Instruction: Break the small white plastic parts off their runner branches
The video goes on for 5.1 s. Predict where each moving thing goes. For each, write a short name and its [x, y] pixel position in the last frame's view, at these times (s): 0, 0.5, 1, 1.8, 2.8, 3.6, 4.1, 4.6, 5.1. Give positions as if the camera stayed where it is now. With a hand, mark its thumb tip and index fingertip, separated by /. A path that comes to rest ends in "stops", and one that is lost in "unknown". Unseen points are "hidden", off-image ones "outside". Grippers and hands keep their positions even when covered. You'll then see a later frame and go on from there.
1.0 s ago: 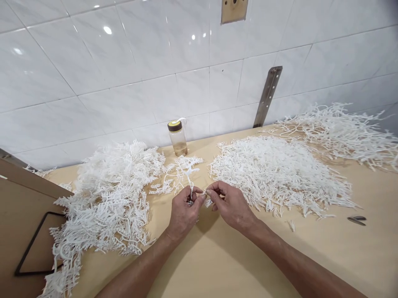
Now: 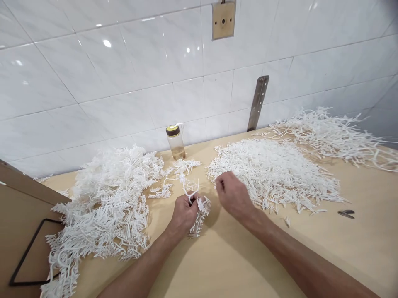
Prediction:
right hand: [221, 181]/[218, 187] [207, 195]/[206, 198] [211, 195]/[208, 200] [209, 191]/[207, 192] [209, 199]/[207, 202] [216, 193]/[216, 195] [219, 186]/[217, 186] [208, 197]/[208, 198] [206, 195]/[210, 196]

